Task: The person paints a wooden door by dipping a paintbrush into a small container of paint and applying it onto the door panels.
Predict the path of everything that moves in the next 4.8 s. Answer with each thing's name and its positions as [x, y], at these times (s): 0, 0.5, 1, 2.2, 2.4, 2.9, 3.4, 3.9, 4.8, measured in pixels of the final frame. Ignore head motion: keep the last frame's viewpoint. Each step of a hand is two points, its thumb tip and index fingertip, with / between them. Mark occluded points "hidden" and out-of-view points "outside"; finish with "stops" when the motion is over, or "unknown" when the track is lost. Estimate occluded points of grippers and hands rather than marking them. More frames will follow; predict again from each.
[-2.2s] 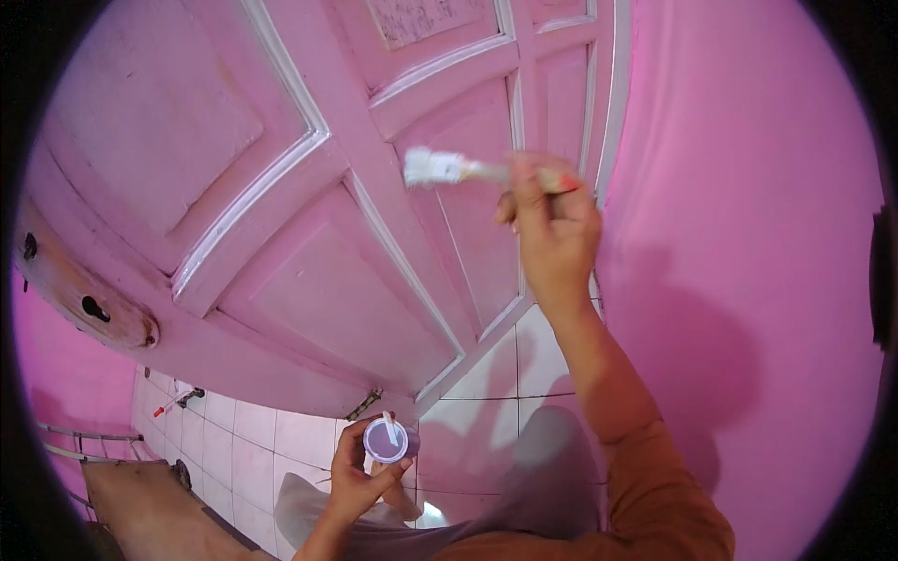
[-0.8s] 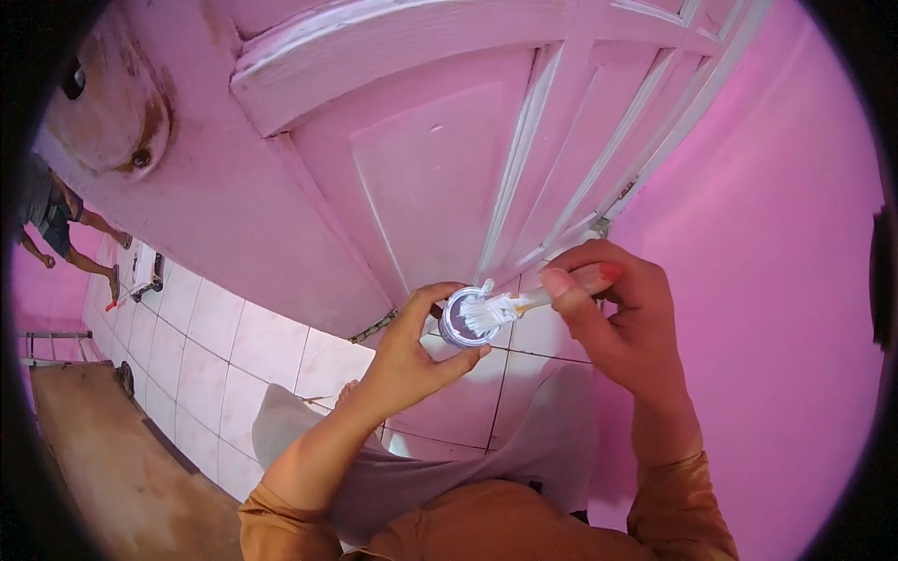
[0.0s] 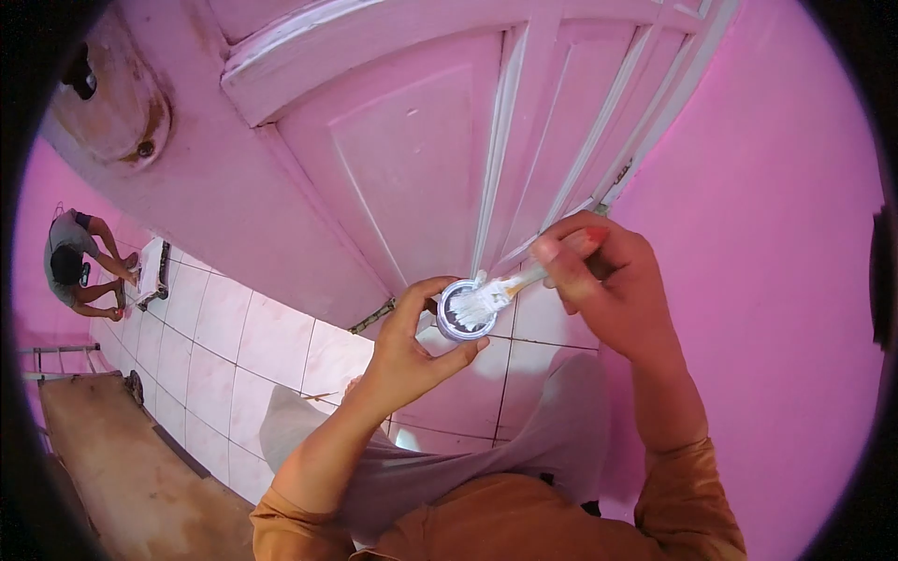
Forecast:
paintbrush with red-tipped wooden handle: [516, 283] [545, 268] [561, 268] [645, 86] [618, 106] [658, 74] [569, 208] [613, 119] [600, 174]
small paint can with stir stick: [464, 311] [474, 306] [488, 298] [461, 301] [463, 303] [465, 307] [460, 308] [461, 308] [452, 316]
left hand: [481, 343]/[458, 282] [495, 341]/[470, 281] [504, 332]/[479, 274] [482, 332]/[452, 279] [482, 334]/[453, 280] [483, 338]/[454, 284] [481, 339]/[452, 285] [481, 337]/[452, 284] [473, 344]/[442, 292]
right hand: [544, 247]/[544, 252] [593, 225]/[580, 245] [599, 246]/[587, 260] [690, 100]/[667, 105] [659, 111]/[639, 120] [685, 82]/[670, 87] [586, 202]/[583, 202] [647, 131]/[629, 132] [612, 177]/[609, 174]

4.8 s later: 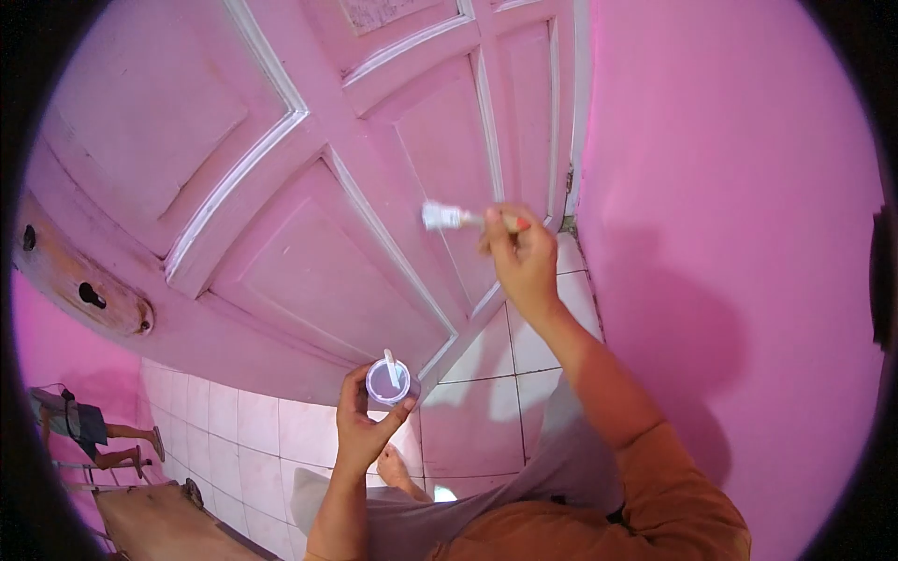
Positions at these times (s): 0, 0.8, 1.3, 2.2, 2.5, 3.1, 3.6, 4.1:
paintbrush with red-tipped wooden handle: [473, 219] [434, 138] [477, 210] [465, 107] [495, 252] [495, 228] [534, 260] [560, 319]
small paint can with stir stick: [390, 383] [395, 376] [393, 378] [390, 383] [389, 383] [390, 384] [391, 387] [378, 449]
right hand: [483, 217]/[484, 214] [445, 165]/[452, 150] [493, 200]/[495, 205] [512, 111]/[499, 118] [517, 232]/[512, 244] [517, 214]/[514, 221] [555, 258]/[554, 254] [585, 311]/[584, 315]

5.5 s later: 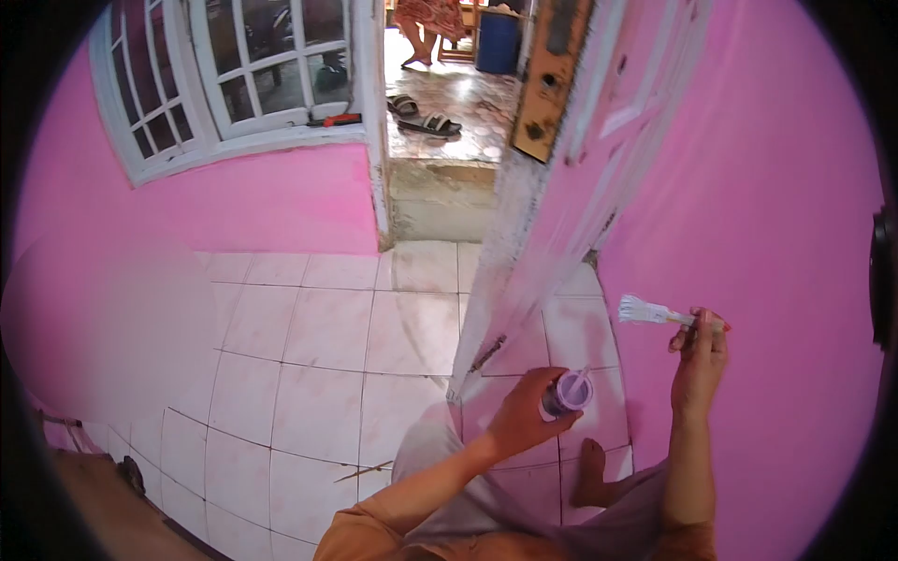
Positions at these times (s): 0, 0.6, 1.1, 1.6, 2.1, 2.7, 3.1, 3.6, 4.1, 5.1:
paintbrush with red-tipped wooden handle: [673, 317] [636, 368] [616, 368] [624, 362] [634, 343] [655, 316] [683, 232] [686, 174] [682, 151] [678, 161]
small paint can with stir stick: [567, 394] [576, 378] [579, 382] [575, 382] [572, 370] [607, 336] [624, 290] [632, 283] [617, 295] [603, 318]
left hand: [576, 414]/[565, 372] [585, 400]/[577, 356] [584, 403]/[580, 361] [585, 401]/[575, 357] [585, 392]/[573, 349] [618, 357]/[607, 319] [638, 307]/[618, 272] [644, 302]/[625, 267] [632, 314]/[609, 280] [617, 334]/[595, 304]
right hand: [709, 312]/[693, 313] [655, 358]/[656, 361] [616, 365]/[621, 365] [643, 343]/[641, 350] [664, 318]/[655, 331] [678, 296]/[673, 310] [702, 226]/[696, 232] [706, 180]/[695, 180] [695, 150]/[689, 151] [681, 172]/[685, 163]

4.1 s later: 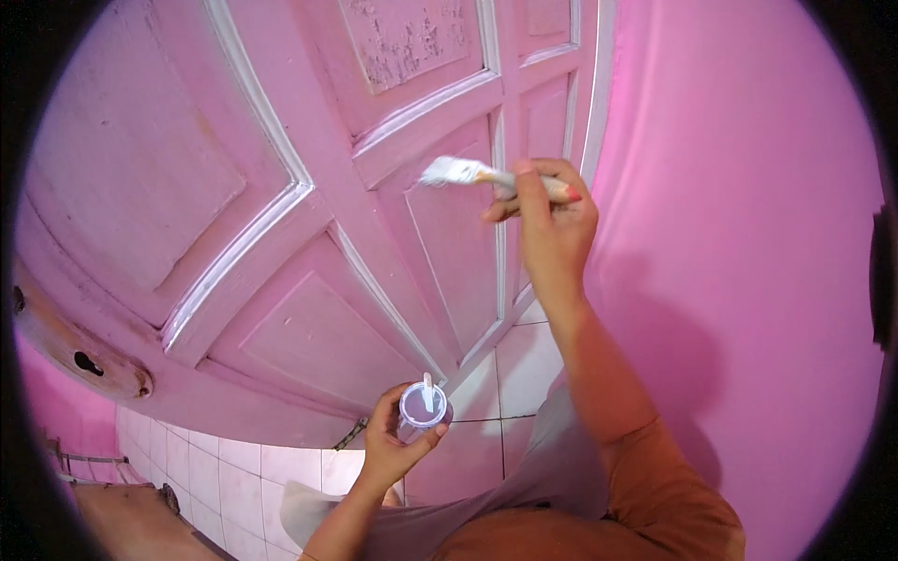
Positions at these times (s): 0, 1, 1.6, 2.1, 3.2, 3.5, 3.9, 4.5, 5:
paintbrush with red-tipped wooden handle: [494, 177] [459, 214] [538, 151] [524, 161] [424, 261] [440, 242] [447, 244] [448, 236] [481, 319]
small paint can with stir stick: [424, 407] [426, 423] [431, 423] [434, 420] [428, 424] stops
left hand: [447, 430]/[416, 387] [446, 443]/[419, 405] [451, 443]/[425, 406] [455, 442]/[428, 402] [446, 445]/[419, 406] stops
right hand: [523, 164]/[519, 167] [473, 230]/[477, 210] [563, 153]/[556, 153] [538, 174]/[537, 174] [425, 287]/[434, 262] [462, 256]/[464, 250] [464, 263]/[467, 258] [465, 257]/[468, 250] [489, 311]/[491, 316]

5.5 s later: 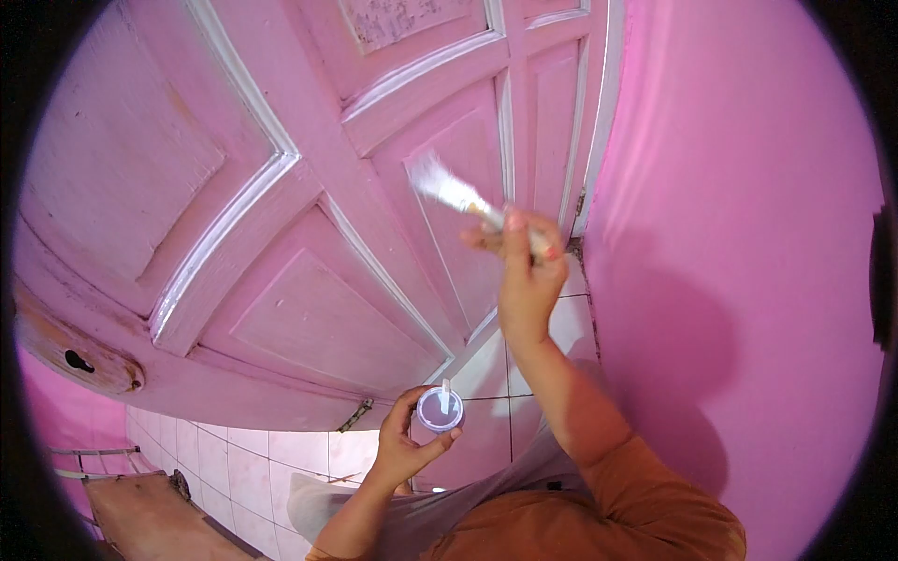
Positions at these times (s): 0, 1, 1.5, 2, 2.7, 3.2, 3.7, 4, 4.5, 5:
paintbrush with red-tipped wooden handle: [481, 209] [506, 95] [472, 31] hidden hidden hidden hidden hidden hidden hidden
left hand: [457, 434]/[432, 391] [461, 433]/[432, 360] unknown
right hand: [512, 224]/[505, 220] [525, 126]/[529, 107] [505, 36]/[510, 27] unknown

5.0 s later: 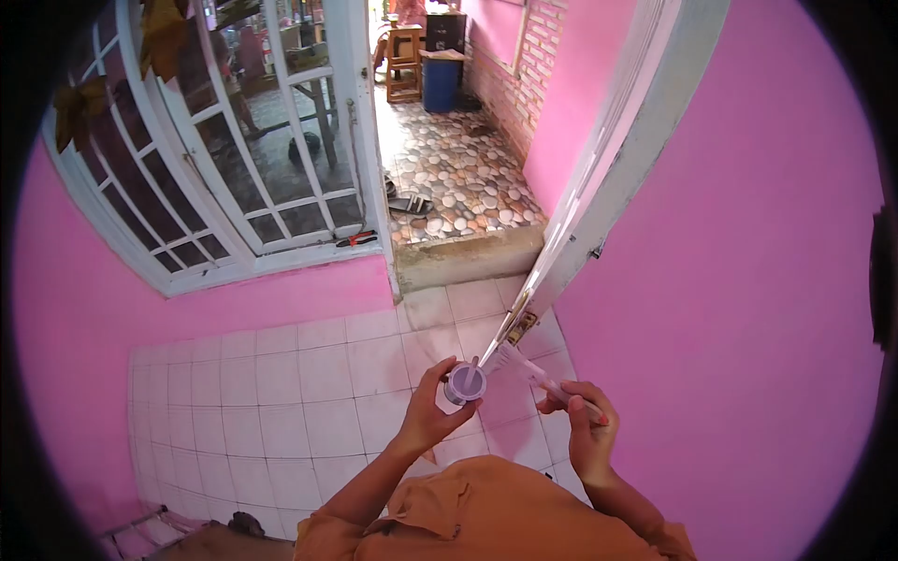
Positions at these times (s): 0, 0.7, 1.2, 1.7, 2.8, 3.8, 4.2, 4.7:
paintbrush with red-tipped wooden handle: [550, 384] [624, 392] [620, 382] [570, 395] [580, 385] [668, 351] [671, 312] [661, 259]
small paint can with stir stick: [464, 383] [515, 402] [507, 394] [497, 396] [520, 404] [632, 367] [646, 326] [641, 270]
left hand: [477, 403]/[456, 360] [526, 422]/[507, 382] [520, 414]/[497, 375] [511, 416]/[491, 375] [532, 425]/[515, 382] [639, 383]/[627, 351] [655, 341]/[641, 310] [652, 283]/[634, 257]
right hand: [578, 397]/[564, 386] [650, 398]/[635, 387] [647, 390]/[636, 375] [583, 395]/[576, 395] [595, 371]/[586, 371] [683, 339]/[675, 345] [686, 300]/[681, 307] [671, 247]/[667, 254]

